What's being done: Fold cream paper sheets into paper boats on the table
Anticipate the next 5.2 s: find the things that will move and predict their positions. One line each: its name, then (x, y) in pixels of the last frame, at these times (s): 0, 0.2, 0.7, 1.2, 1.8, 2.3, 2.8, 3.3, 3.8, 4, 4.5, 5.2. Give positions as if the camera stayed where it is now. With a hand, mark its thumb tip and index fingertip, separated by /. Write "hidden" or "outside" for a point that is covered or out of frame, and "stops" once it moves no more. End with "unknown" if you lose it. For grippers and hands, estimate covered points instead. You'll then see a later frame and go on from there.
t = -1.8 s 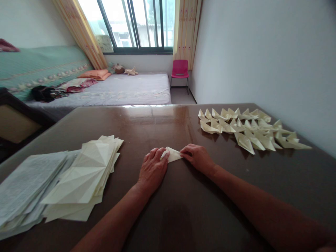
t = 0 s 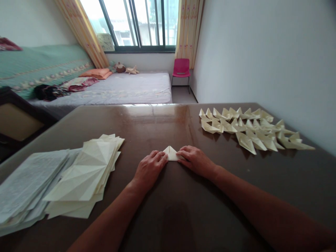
cream paper folded into a boat: (171, 154) (171, 153) (173, 161) (175, 165) stops
left hand: (165, 162)/(168, 158) (164, 163)/(168, 156) (168, 163)/(171, 158) (170, 163)/(174, 151) (169, 163)/(171, 159) (164, 166)/(168, 164) (167, 169)/(169, 171) (173, 168)/(176, 156) (174, 172)/(173, 155) (173, 176)/(173, 157) (171, 171)/(174, 169) (167, 161)/(167, 159)
right hand: (179, 161)/(176, 156) (179, 160)/(176, 154) (179, 161)/(174, 159) (176, 160)/(177, 142) (177, 164)/(172, 152) (184, 161)/(179, 162) (186, 164)/(178, 166) (185, 162)/(179, 163) (175, 189)/(176, 158) (177, 181)/(177, 158) (180, 173)/(178, 161) (179, 157)/(179, 159)

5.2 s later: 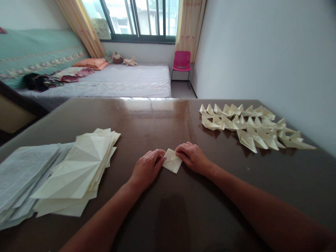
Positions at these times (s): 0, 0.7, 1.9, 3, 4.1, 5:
cream paper folded into a boat: (172, 161) (173, 161) (173, 161) (174, 171) (171, 157) (172, 155)
left hand: (165, 158)/(165, 156) (166, 159)/(169, 155) (167, 167)/(172, 160) (170, 167)/(173, 153) (166, 159)/(166, 156) (166, 154)/(167, 154)
right hand: (178, 154)/(178, 156) (179, 154)/(177, 155) (183, 163)/(176, 155) (176, 165)/(175, 164) (178, 157)/(177, 158) (179, 155)/(180, 154)

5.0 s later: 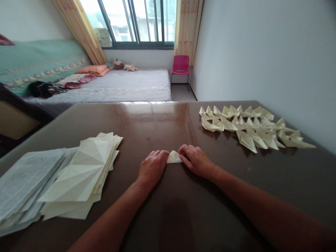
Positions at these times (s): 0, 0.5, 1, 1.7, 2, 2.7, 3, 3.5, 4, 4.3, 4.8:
left hand: (168, 157)/(168, 157) (171, 164)/(175, 159) (162, 170)/(168, 160) (165, 163)/(171, 155) (167, 161)/(170, 152) (171, 167)/(176, 151) (167, 162)/(169, 156) (167, 162)/(169, 163) (170, 171)/(176, 161) (170, 173)/(176, 163) (171, 176)/(175, 164)
right hand: (181, 156)/(181, 156) (180, 160)/(176, 158) (190, 168)/(186, 165) (177, 162)/(172, 154) (180, 157)/(177, 151) (176, 164)/(172, 159) (180, 161)/(176, 157) (182, 160)/(177, 163) (183, 162)/(175, 164) (181, 161)/(170, 156) (180, 166)/(171, 159)

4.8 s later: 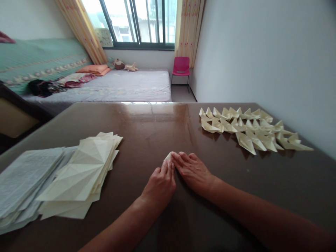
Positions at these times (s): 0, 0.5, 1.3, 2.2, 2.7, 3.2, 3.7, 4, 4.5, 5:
cream paper folded into a boat: (170, 159) (171, 160) (174, 164) (171, 159) (172, 148) (171, 153) (171, 152) (174, 154) (173, 154) (176, 156)
left hand: (170, 176)/(174, 165) (169, 163)/(170, 151) (170, 164)/(173, 159) (165, 158)/(164, 158) (159, 153)/(157, 154) (170, 162)/(169, 158) (166, 156)/(163, 158) (169, 159)/(165, 163) (168, 156)/(162, 159) (165, 157)/(165, 156)
right hand: (179, 167)/(171, 159) (178, 162)/(175, 158) (175, 161)/(176, 162) (178, 156)/(179, 160) (186, 143)/(187, 144) (182, 150)/(183, 150) (184, 148)/(183, 145) (176, 159)/(176, 157) (178, 155)/(177, 152) (188, 158)/(190, 150)

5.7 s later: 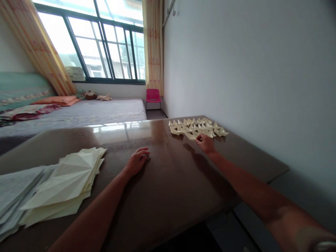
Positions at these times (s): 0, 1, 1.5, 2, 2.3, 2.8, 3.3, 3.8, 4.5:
creased cream paper sheet: (66, 177) (66, 177) (66, 177) (79, 172) (79, 173) (154, 150) (152, 154) (150, 154) (152, 157)
creased cream paper sheet: hidden hidden hidden hidden hidden (108, 156) (108, 156) (107, 156) (80, 173)
left hand: (146, 156)/(151, 154) (94, 172)/(78, 167) unknown
right hand: (192, 140)/(194, 142) (163, 156)/(161, 156) (164, 157)/(161, 157) (164, 158)/(162, 159) (164, 158)/(162, 159) (164, 153)/(163, 138) (167, 153)/(165, 155) (167, 154)/(167, 154) (161, 168)/(166, 163)

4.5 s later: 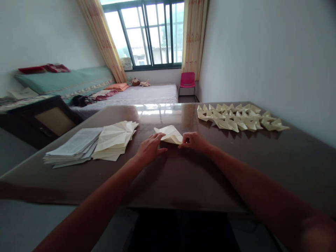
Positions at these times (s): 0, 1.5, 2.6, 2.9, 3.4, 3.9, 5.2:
creased cream paper sheet: (170, 134) (168, 139) (173, 134) (173, 136) (173, 134) (174, 135) (177, 140)
left hand: (163, 147)/(165, 136) (102, 143)/(108, 139) (167, 138)/(165, 131) (166, 140)/(171, 133) (172, 146)/(176, 142) (168, 144)/(170, 144) (170, 145)/(170, 147)
right hand: (178, 147)/(185, 145) (181, 145)/(177, 144) (185, 135)/(186, 136) (184, 137)/(183, 133) (173, 155)/(174, 140) (183, 142)/(182, 136) (182, 140)/(184, 142)

